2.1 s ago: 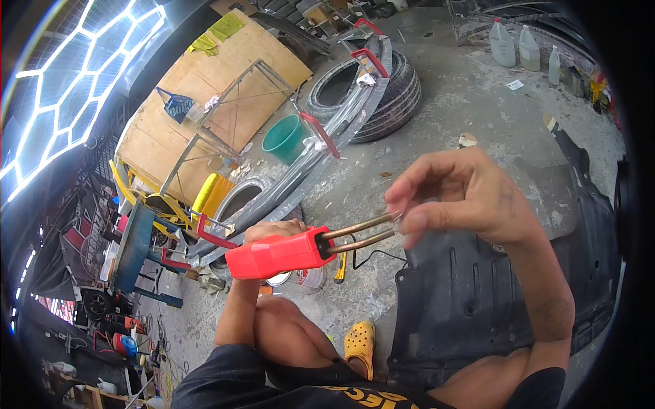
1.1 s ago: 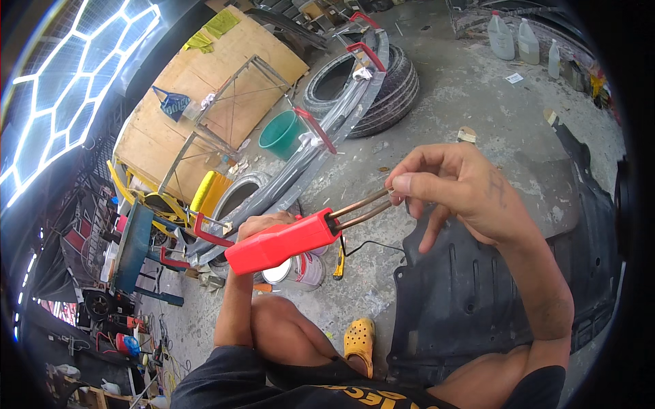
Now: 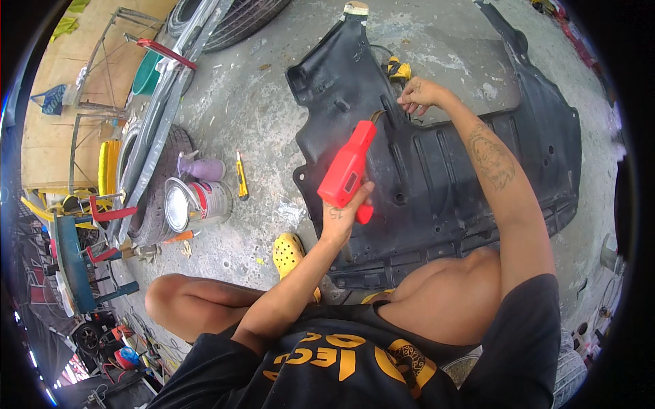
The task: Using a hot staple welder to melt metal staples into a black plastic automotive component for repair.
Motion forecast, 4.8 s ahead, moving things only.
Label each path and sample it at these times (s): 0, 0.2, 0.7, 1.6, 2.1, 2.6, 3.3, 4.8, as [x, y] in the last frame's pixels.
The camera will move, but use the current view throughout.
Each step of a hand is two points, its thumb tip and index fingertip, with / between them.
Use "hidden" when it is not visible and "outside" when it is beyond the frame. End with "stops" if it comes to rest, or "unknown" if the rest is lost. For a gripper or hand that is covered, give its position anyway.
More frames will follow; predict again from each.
red hot staple welder gun: [348, 167] [365, 162] [364, 161] [357, 163] [355, 163] [354, 163] hidden [129, 161]
left hand: [371, 187]/[363, 175] [386, 184]/[378, 175] [383, 180]/[377, 171] [378, 182]/[373, 174] stops
right hand: [398, 100]/[403, 103] [398, 107]/[402, 109] [397, 107]/[401, 110] [398, 110]/[401, 109] [400, 114]/[402, 109] [399, 114]/[401, 107] [403, 118]/[403, 113] [393, 92]/[396, 93]

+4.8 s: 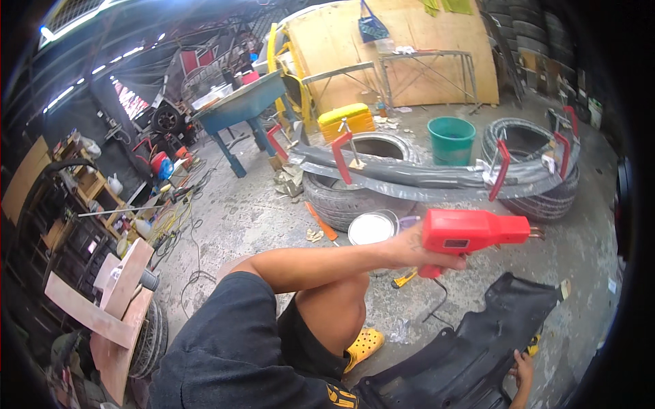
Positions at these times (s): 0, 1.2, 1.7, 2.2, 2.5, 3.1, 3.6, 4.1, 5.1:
red hot staple welder gun: [471, 231] hidden [482, 228] [485, 229] [484, 229] [483, 229] [461, 216] [445, 196] [484, 253]
black plastic automotive splash shield: [461, 383] [461, 383] [461, 383] [461, 383] [461, 383] [461, 383] [461, 383] [475, 403] outside
right hand: [516, 353]/[514, 355] [500, 379]/[508, 375] [502, 382]/[510, 377] [506, 380]/[511, 378] [507, 378]/[509, 377] [510, 373]/[512, 373] [522, 367]/[527, 371] [412, 348]/[423, 343] outside

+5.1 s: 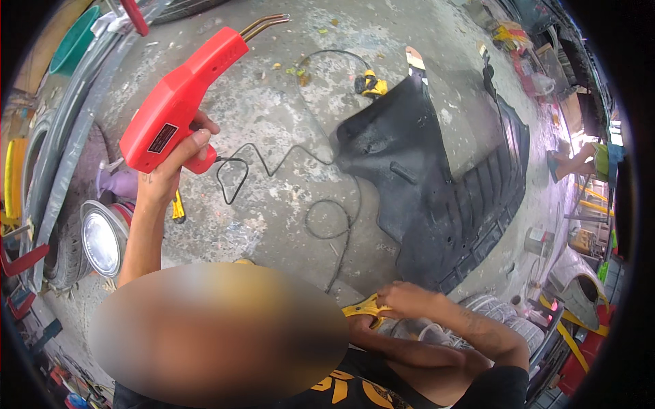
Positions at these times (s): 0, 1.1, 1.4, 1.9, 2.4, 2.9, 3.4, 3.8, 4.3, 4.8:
red hot staple welder gun: [182, 102] [266, 208] [248, 201] [269, 190] [262, 215] [220, 212] [318, 201] [304, 184] [312, 200] [307, 195]
black plastic automotive splash shield: [450, 215] [410, 226] [392, 223] [388, 226] [409, 232] [406, 223] [408, 219] [401, 217] [407, 219] [407, 219]
small metal staple: [289, 17] [328, 136] [304, 128] [295, 119] [285, 108] [296, 106] [308, 104] [290, 98] [317, 103] [321, 99]
left hand: [202, 138]/[202, 118] [269, 234]/[267, 213] [257, 227]/[256, 209] [285, 222]/[275, 194] [281, 243]/[270, 207] [263, 256]/[253, 235] [334, 217]/[324, 203] [322, 201]/[311, 189] [327, 212]/[321, 200] [324, 209]/[319, 201]
right hand: [383, 306]/[385, 299] [345, 128]/[335, 132] [337, 126]/[332, 128] [294, 87]/[297, 86] [303, 86]/[300, 76] [297, 89]/[295, 82] [286, 84]/[289, 82] [290, 87]/[282, 79] [326, 86]/[318, 91] [332, 96]/[321, 93]

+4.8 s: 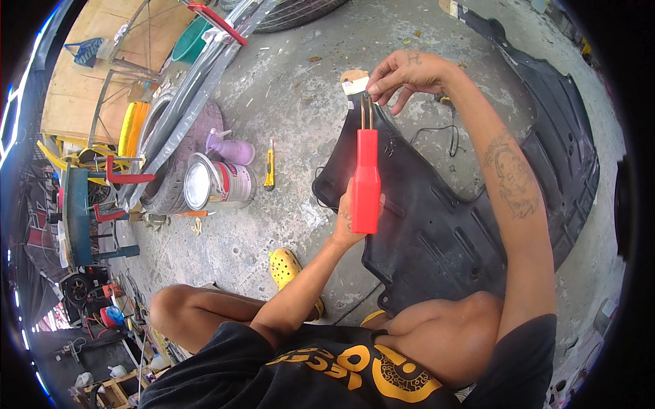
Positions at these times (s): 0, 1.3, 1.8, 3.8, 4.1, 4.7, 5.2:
red hot staple welder gun: [366, 182] [362, 185] [360, 186] [343, 183] [308, 165] [302, 156] [324, 153]
small metal staple: [367, 94] [368, 94] [368, 94] [354, 45] hidden hidden hidden
left hand: [380, 199]/[376, 190] [377, 204]/[374, 190] [377, 203]/[372, 190] [369, 201]/[366, 190] [342, 177]/[328, 168] [339, 174]/[329, 159] [360, 177]/[352, 163]
right hand: [373, 91]/[372, 91] [372, 95]/[367, 95] [372, 94]/[366, 94] [359, 32]/[340, 44] [384, 95]/[383, 101] [496, 287]/[500, 280] [489, 312]/[495, 304]

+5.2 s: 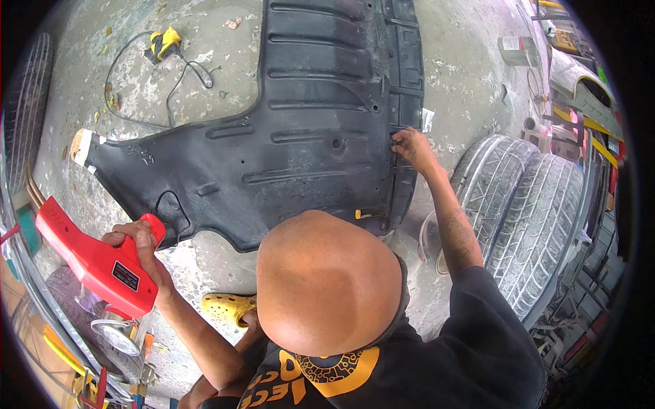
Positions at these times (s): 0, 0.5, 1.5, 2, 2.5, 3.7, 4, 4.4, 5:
red hot staple welder gun: [100, 261] [152, 196] [201, 316] [206, 331] [209, 339] [185, 332] [186, 339] stops
small metal staple: hidden hidden [186, 205] [198, 230] [182, 241] [174, 253] [176, 256] [164, 246] [172, 256]
left hand: [141, 230]/[122, 233] [173, 222]/[157, 202] [237, 331]/[224, 316] [241, 345]/[227, 324] [243, 357]/[227, 331] [211, 362]/[226, 343] [220, 364]/[216, 335] stops
right hand: [396, 147]/[394, 137] [371, 225]/[363, 218] [192, 207]/[184, 207] [189, 215]/[187, 210] [186, 236]/[186, 230] [176, 248]/[185, 243] [178, 251]/[183, 248] [169, 246]/[165, 242] [173, 254]/[172, 249]

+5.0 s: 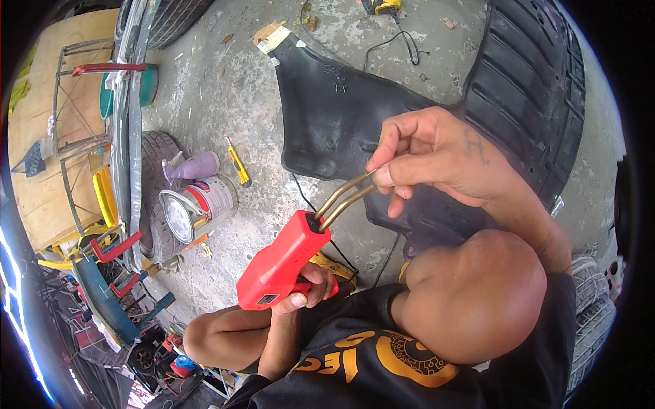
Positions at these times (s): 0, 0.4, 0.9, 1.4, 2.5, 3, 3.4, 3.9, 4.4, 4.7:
red hot staple welder gun: [283, 262] [287, 265] [283, 257] [279, 256] [280, 269] [303, 273] [309, 269] [320, 218] [315, 127] [312, 117]
small metal staple: [375, 177] [379, 179] [375, 175] [370, 172] [367, 181] [374, 160] [369, 154] [350, 89] [291, 50] [283, 47]
left hand: [298, 304]/[319, 275] [307, 302]/[321, 274] [298, 297]/[320, 273] [294, 297]/[318, 273] [308, 303]/[322, 295] [338, 288]/[338, 275] [341, 278]/[335, 265] [349, 232]/[341, 216] [345, 140]/[334, 131] [341, 127]/[329, 119]
right hand: [384, 176]/[374, 172] [387, 177]/[378, 176] [387, 175]/[373, 169] [388, 178]/[371, 164] [381, 186]/[377, 175] [386, 176]/[370, 142] [378, 171]/[361, 130] [382, 80]/[371, 63] [294, 22]/[307, 25] [278, 32]/[291, 40]

